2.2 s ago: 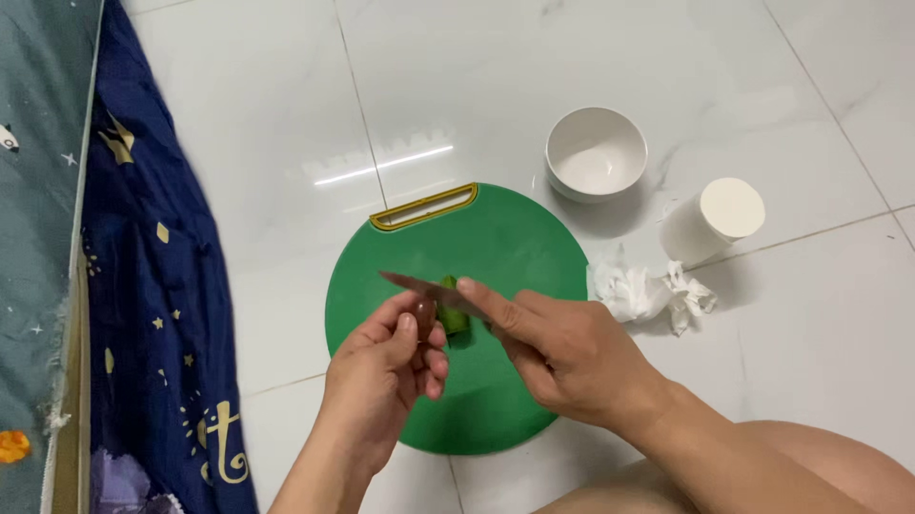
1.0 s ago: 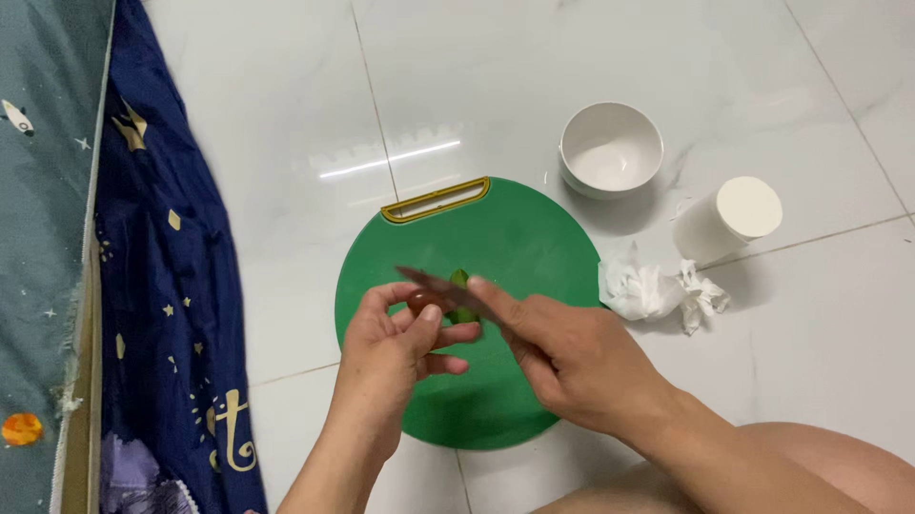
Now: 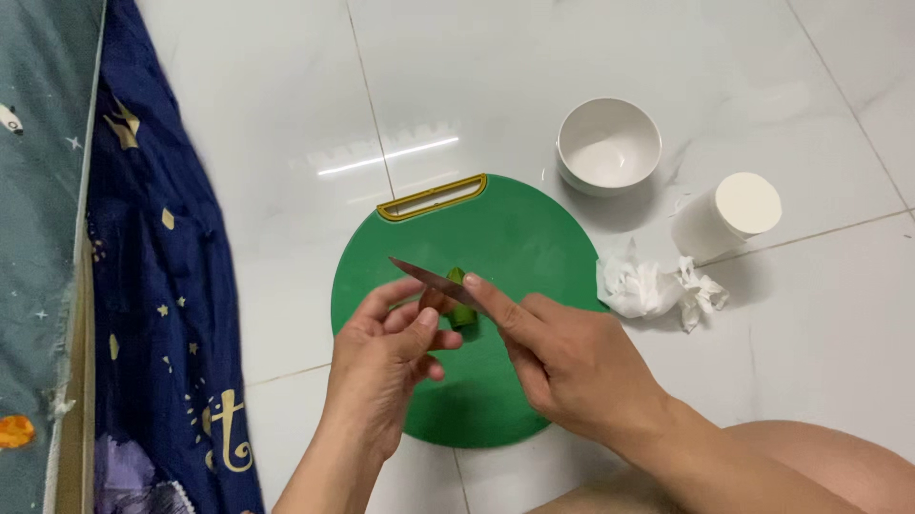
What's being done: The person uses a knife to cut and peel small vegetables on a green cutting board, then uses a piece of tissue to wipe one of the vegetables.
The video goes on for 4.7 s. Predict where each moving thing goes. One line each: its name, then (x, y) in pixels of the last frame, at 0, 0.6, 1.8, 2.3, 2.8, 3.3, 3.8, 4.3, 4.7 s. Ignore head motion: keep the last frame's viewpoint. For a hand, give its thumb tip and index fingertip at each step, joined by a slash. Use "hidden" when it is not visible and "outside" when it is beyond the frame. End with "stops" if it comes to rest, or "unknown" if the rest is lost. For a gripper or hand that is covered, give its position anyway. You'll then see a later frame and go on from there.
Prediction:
left hand: (437, 315)/(426, 285) (424, 308)/(436, 293) (442, 312)/(421, 283) (431, 315)/(420, 286) (436, 315)/(435, 288) (423, 309)/(429, 295) (412, 306)/(413, 283) (409, 304)/(426, 277) (413, 306)/(411, 267)

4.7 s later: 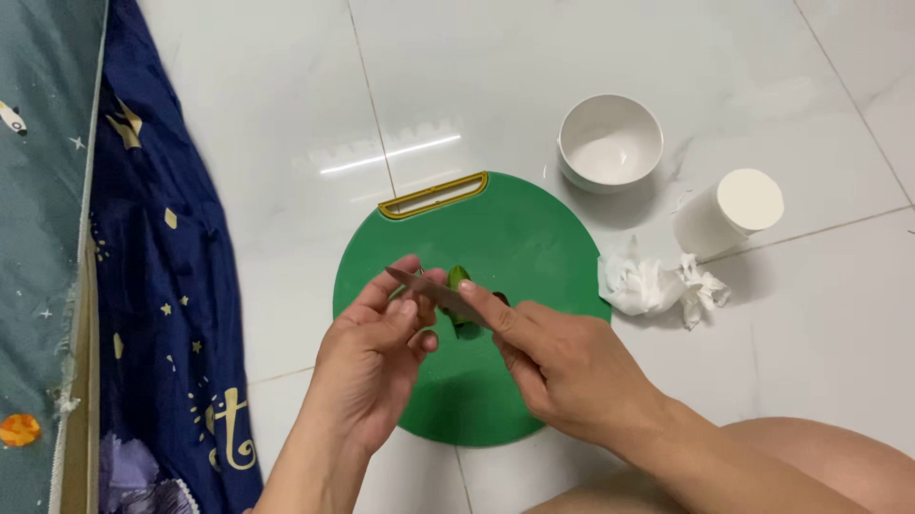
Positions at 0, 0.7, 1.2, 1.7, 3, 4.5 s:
left hand: (417, 304)/(415, 266) (420, 303)/(419, 275) (397, 282)/(420, 286) (426, 302)/(426, 277) (408, 293)/(423, 275) (416, 305)/(427, 273)

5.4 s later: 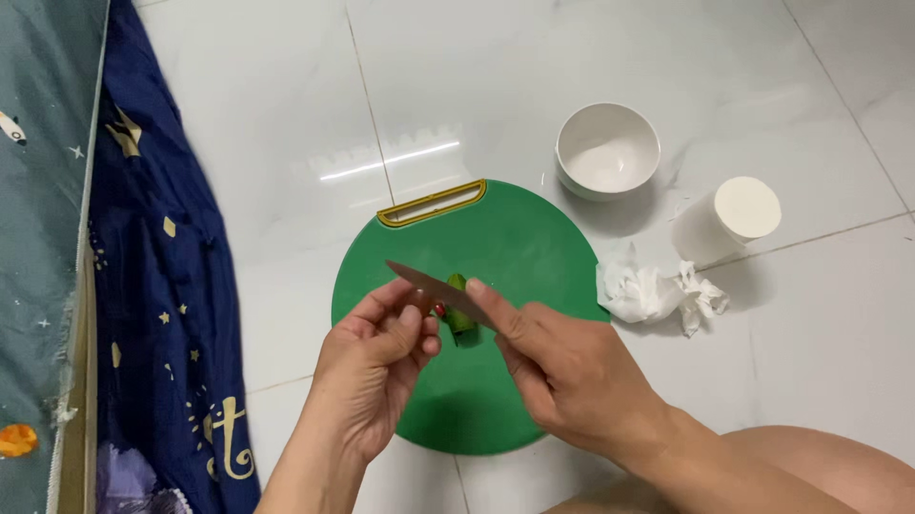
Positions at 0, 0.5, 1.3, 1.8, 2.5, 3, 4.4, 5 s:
left hand: (418, 313)/(414, 284) (421, 316)/(416, 278) (419, 311)/(423, 281) (422, 308)/(421, 286) (409, 293)/(435, 293) (435, 323)/(401, 281) (410, 298)/(438, 290) (418, 308)/(439, 306)
right hand: (512, 341)/(478, 290) (518, 349)/(476, 293) (502, 380)/(472, 304) (509, 376)/(475, 304) (511, 374)/(477, 301) (512, 375)/(471, 306) stops

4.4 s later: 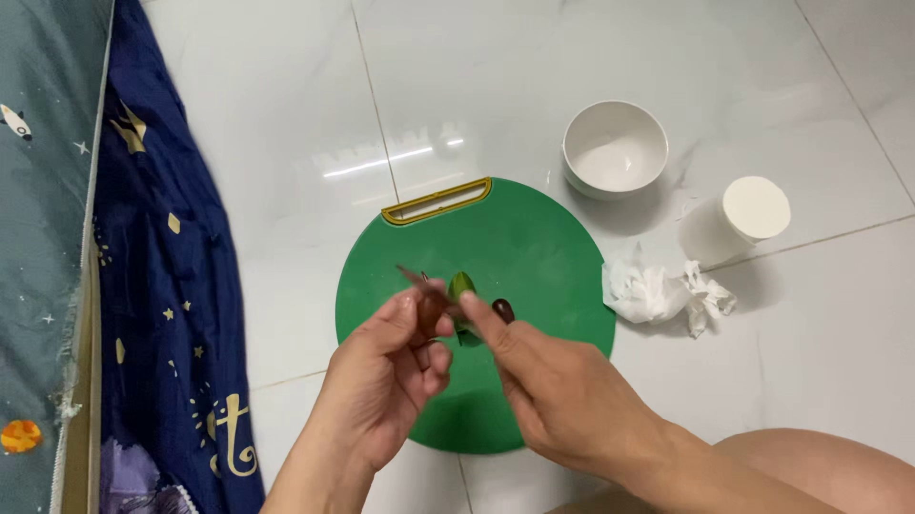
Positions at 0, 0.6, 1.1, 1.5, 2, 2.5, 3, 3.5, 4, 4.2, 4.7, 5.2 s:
wooden-handled knife: (452, 307) (449, 310) (474, 299) (466, 307) (457, 313) (472, 307) (475, 300) (467, 304) (471, 297) (462, 309) (461, 307) (523, 277)
brownish peeled grape: (429, 308) (431, 314) (433, 305) (436, 310) (431, 310) (433, 306) (429, 307) (441, 314) (448, 321) (445, 325) (437, 325) (428, 330)
left hand: (414, 297)/(442, 288) (422, 306)/(443, 305) (425, 307)/(427, 296) (436, 317)/(434, 298) (435, 321)/(431, 298) (432, 319)/(425, 303) (420, 303)/(431, 288) (425, 306)/(453, 308) (449, 314)/(453, 311) (440, 315)/(457, 299) (426, 314)/(447, 308) (434, 331)/(434, 323)
right hand: (511, 373)/(473, 303) (509, 376)/(473, 306) (510, 365)/(491, 285) (501, 378)/(485, 294) (494, 380)/(474, 300) (501, 369)/(481, 291) (507, 359)/(488, 281) (501, 366)/(483, 289) (506, 360)/(486, 285) (504, 375)/(478, 297) (509, 372)/(474, 299) (540, 313)/(524, 244)

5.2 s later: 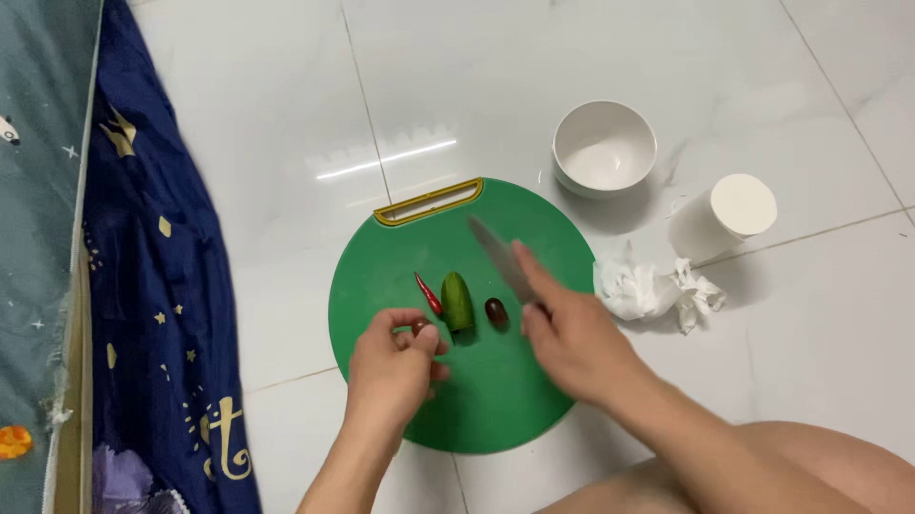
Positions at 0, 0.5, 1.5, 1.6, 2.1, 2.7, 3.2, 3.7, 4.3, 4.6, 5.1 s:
wooden-handled knife: (515, 276) (528, 270) (460, 299) (445, 317) (453, 307) (447, 311) (447, 305) (442, 307) stops
dark purple grape: (496, 311) (496, 311) (416, 331) (413, 332) (425, 316) stops
left hand: (428, 331)/(428, 322) (414, 316)/(418, 331) (415, 342)/(428, 313) (412, 344)/(427, 315) (427, 327)/(437, 305) (423, 322)/(427, 301) (423, 323)/(423, 300) (423, 325)/(420, 299) (420, 326)/(416, 297) (421, 321)/(424, 296) (419, 324)/(404, 296)
right hand: (532, 311)/(516, 243) (547, 301)/(529, 242) (503, 345)/(470, 277) (494, 362)/(453, 296) (505, 353)/(463, 288) (507, 365)/(461, 299) (506, 358)/(462, 296) (502, 362)/(457, 300) stops

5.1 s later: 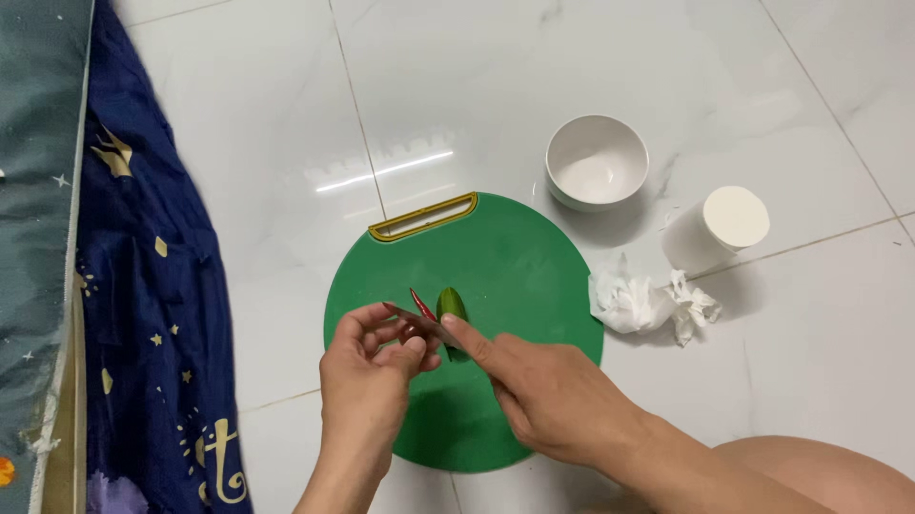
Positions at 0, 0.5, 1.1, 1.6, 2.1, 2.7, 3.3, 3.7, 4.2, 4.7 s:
wooden-handled knife: (436, 330) (442, 324) (440, 328) (440, 327) (443, 328) (442, 329) (512, 293) (519, 285) (520, 296) (538, 326)
dark purple grape: (412, 333) (410, 326) (405, 327) (405, 330) (394, 318) (405, 326) (408, 329) (412, 333) (415, 331) (405, 330)
left hand: (413, 342)/(398, 313) (411, 340)/(399, 310) (409, 332)/(397, 305) (418, 342)/(403, 311) (395, 319)/(382, 307) (404, 336)/(393, 298) (403, 332)/(390, 305) (410, 332)/(402, 310) (426, 333)/(405, 312) (413, 327)/(412, 309)
right hand: (502, 382)/(451, 323) (498, 372)/(454, 309) (499, 376)/(454, 315) (500, 377)/(455, 314) (500, 378)/(455, 311) (498, 379)/(455, 312) (527, 326)/(519, 260) (548, 328)/(522, 274) (546, 339)/(508, 290) (636, 285)/(632, 283)

